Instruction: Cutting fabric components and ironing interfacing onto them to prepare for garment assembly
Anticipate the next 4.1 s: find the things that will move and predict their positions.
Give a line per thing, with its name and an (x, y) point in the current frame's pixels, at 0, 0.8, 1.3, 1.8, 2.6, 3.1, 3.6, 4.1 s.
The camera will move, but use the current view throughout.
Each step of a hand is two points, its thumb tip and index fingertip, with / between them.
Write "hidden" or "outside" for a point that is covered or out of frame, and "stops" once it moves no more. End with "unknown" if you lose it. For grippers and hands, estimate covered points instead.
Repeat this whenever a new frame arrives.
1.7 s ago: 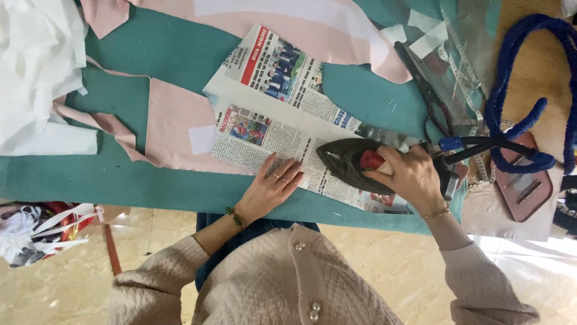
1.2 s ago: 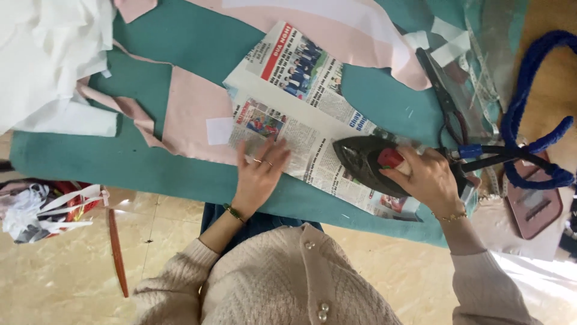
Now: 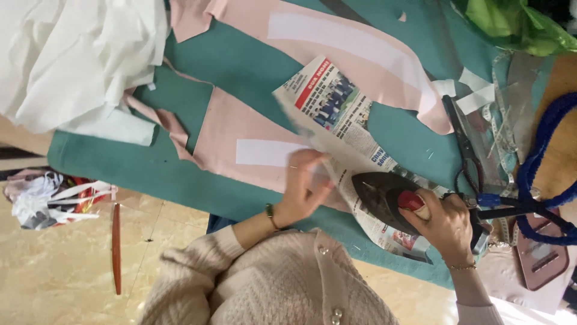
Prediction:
cut newspaper sheet: (343, 149) (323, 148) stops
pink fabric piece with white interfacing: (329, 45) (329, 45) (327, 44) (302, 33) (309, 30) stops
long metal ruler: (343, 9) (343, 9) (343, 9) (343, 9) (356, 3) outside outside outside
small white interfacing scrap: (444, 88) (444, 88) (444, 88) (444, 88) (444, 88) (478, 55) outside outside
left hand: (330, 180)/(327, 157) (256, 79)/(252, 71) (257, 8)/outside outside (315, 1)/outside outside outside outside
right hand: (402, 209)/(419, 196) (428, 203)/(425, 189) (422, 202)/(423, 190) (422, 199)/(423, 189) (431, 89)/(430, 82) (493, 82)/(490, 74) (438, 92)/(443, 76) (439, 55)/(437, 51)

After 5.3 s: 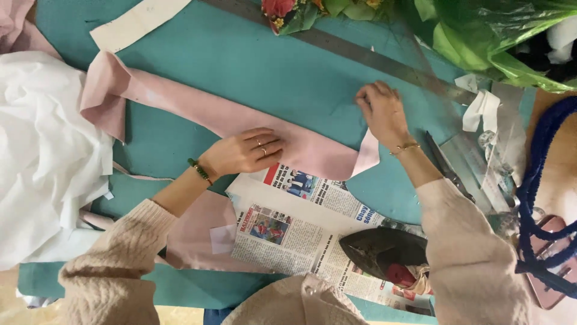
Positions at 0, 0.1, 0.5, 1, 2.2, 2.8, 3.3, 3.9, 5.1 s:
pink fabric piece with white interfacing: (239, 122) (239, 123) (233, 117) (241, 121) (240, 122) (255, 113) (256, 96) (250, 96) (251, 98)
left hand: (282, 157)/(278, 154) (282, 155)/(277, 152) (278, 144)/(275, 143) (251, 126)/(253, 124) (237, 120)/(249, 116) (214, 80)/(200, 83) (191, 61)/(179, 63) (305, 119)/(312, 86) (284, 291)/(292, 281)
right hand: (357, 102)/(361, 95) (384, 89)/(387, 88) (394, 105)/(394, 104) (368, 101)/(368, 100) (416, 125)/(419, 122) (381, 127)/(397, 134) (395, 123)/(404, 123) (325, 147)/(332, 106) (394, 287)/(415, 274)

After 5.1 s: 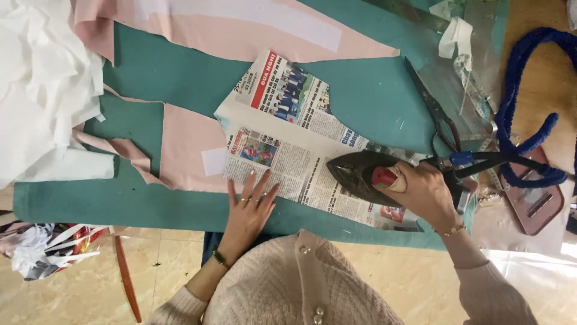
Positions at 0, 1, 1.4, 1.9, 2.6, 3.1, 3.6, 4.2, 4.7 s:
black iron with red handle: (379, 179) (386, 190) (476, 163) (450, 162) (399, 151) (418, 127) (340, 38) (333, 23) (344, 33)
cut newspaper sheet: (293, 149) (297, 143) (344, 131) (313, 133) (297, 140) (288, 5) (259, 1) outside outside
left hand: (275, 199)/(281, 184) (293, 170)/(292, 175) (341, 113)/(341, 122) (307, 136)/(304, 140) (249, 162)/(253, 149) (233, 36)/(223, 24) (223, 13)/(226, 10) outside outside
right hand: (378, 188)/(397, 173) (392, 195)/(403, 179) (489, 151)/(514, 140) (457, 149)/(485, 147) (400, 149)/(427, 136) (417, 111)/(450, 90) (325, 18)/outside (316, 5)/outside outside

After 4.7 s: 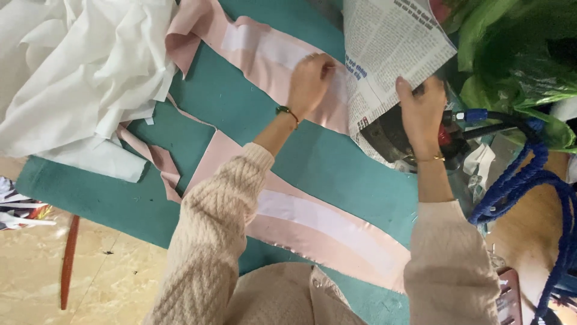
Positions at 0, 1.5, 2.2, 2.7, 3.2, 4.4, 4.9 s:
black iron with red handle: (401, 135) (401, 135) (401, 135) (401, 135) (401, 135) (389, 118) (381, 113)
cut newspaper sheet: (383, 59) (381, 67) (382, 67) (381, 67) (381, 67) (316, 84) (316, 84)
left hand: (330, 69)/(336, 70) (323, 78)/(328, 80) (324, 62)/(325, 69) (327, 71)/(328, 71) (322, 65)/(325, 70) (279, 38)/(288, 37) (275, 44)/(278, 38)
right hand: (400, 79)/(408, 94) (399, 83)/(404, 88) (399, 83)/(403, 88) (397, 82)/(406, 96) (397, 83)/(411, 100) (404, 106)/(416, 98) (394, 93)/(407, 88)

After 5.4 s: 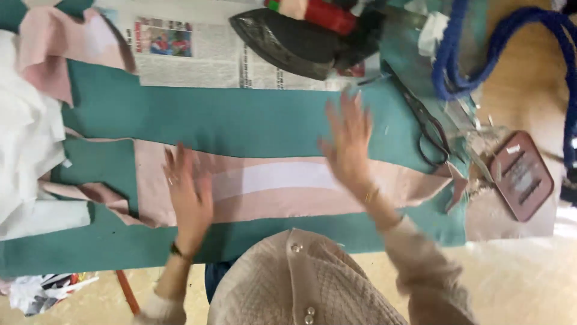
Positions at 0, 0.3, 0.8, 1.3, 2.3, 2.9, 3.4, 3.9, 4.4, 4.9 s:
black iron with red handle: (298, 38) (298, 38) (298, 38) (298, 38) (298, 38) (292, 36) (289, 36) (291, 35) (296, 29) (341, 136)
cut newspaper sheet: (221, 45) (221, 45) (221, 45) (221, 45) (221, 45) (221, 45) (221, 45) (221, 45) (221, 27) (232, 17)
left hand: (209, 173)/(191, 149) (280, 214)/(272, 184) (249, 217)/(231, 190) (191, 238)/(161, 219) (228, 229)/(217, 211) (220, 226)/(214, 213) (222, 223)/(219, 210) (205, 92)/(207, 71) (212, 64)/(214, 55) (211, 36)/(210, 53)
right hand: (314, 139)/(326, 103) (330, 215)/(345, 189) (348, 217)/(367, 198) (345, 218)/(362, 199) (335, 214)/(348, 195) (281, 26)/outside (282, 20)/outside (292, 14)/outside (290, 3)/outside (357, 124)/(368, 121)

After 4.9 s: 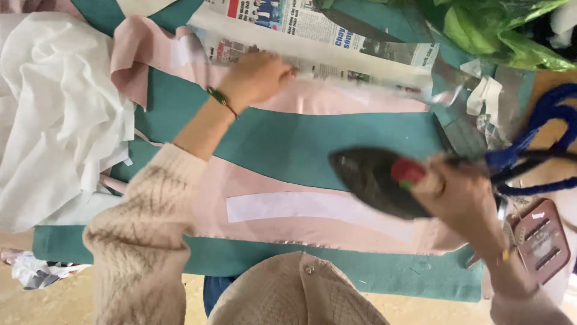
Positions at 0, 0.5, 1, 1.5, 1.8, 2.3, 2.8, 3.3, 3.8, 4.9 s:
black iron with red handle: (392, 182) (399, 251) (467, 260) (392, 225) (370, 220) (370, 220) (371, 220) (368, 221) (369, 223) (379, 243)
cut newspaper sheet: (302, 50) (325, 34) (310, 130) (304, 174) stops
pink fabric piece with white interfacing: (275, 95) (275, 95) (275, 95) (275, 95) (275, 95) (275, 95) (275, 95) (275, 95) (275, 95) (335, 84)
left hand: (292, 71)/(285, 84) (298, 53)/(293, 63) (289, 186)/(322, 181) (301, 232)/(317, 222) (311, 235)/(318, 227) (314, 242)/(320, 234) (314, 243)/(318, 239) (299, 202)/(299, 190) (193, 107)/(189, 92) (279, 28)/(332, 18)
right hand: (417, 178)/(428, 177) (420, 268)/(433, 251) (490, 272)/(521, 282) (412, 232)/(415, 225) (385, 221)/(386, 229) (384, 219)/(384, 227) (377, 217)/(384, 216) (373, 216)/(387, 219) (375, 215)/(386, 217) (399, 222)/(420, 168)

